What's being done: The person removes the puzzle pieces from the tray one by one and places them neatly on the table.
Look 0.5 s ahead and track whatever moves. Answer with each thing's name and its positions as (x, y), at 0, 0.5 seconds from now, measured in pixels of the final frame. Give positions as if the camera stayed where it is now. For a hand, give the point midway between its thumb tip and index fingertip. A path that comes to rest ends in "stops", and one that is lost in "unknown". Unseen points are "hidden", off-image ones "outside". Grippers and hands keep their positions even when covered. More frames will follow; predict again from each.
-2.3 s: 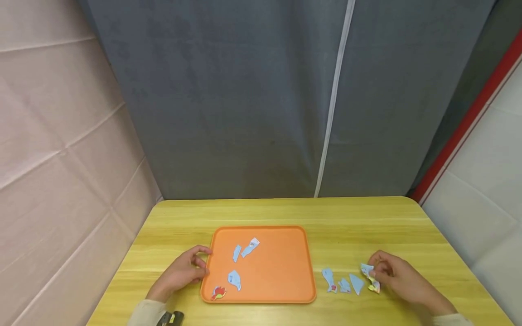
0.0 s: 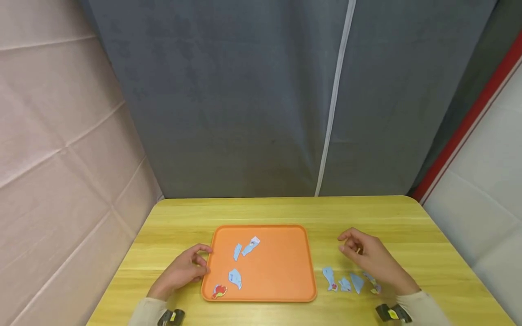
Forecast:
right hand: (340, 247) (322, 242)

